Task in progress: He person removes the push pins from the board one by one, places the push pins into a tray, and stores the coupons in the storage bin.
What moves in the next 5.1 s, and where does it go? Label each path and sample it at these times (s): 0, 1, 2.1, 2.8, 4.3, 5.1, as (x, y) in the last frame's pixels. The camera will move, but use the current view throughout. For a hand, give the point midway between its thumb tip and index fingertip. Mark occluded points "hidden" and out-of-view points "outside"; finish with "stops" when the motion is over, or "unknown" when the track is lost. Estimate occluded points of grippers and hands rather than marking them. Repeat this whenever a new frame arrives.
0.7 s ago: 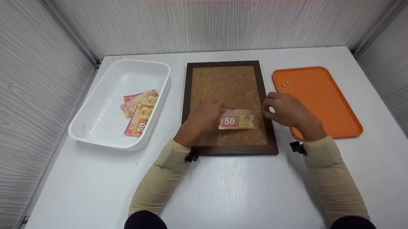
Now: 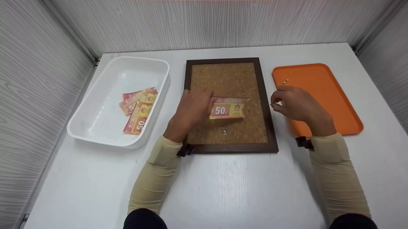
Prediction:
red and yellow coupon: (227, 109) (209, 97) (191, 88) (170, 81) (135, 90) (126, 103)
small metal push pin: (270, 105) (279, 101) (294, 101) stops
left hand: (211, 96) (193, 82) (171, 76) (146, 71) (109, 83) (105, 93)
right hand: (270, 103) (279, 100) (293, 95) (301, 94) (301, 97) (301, 103)

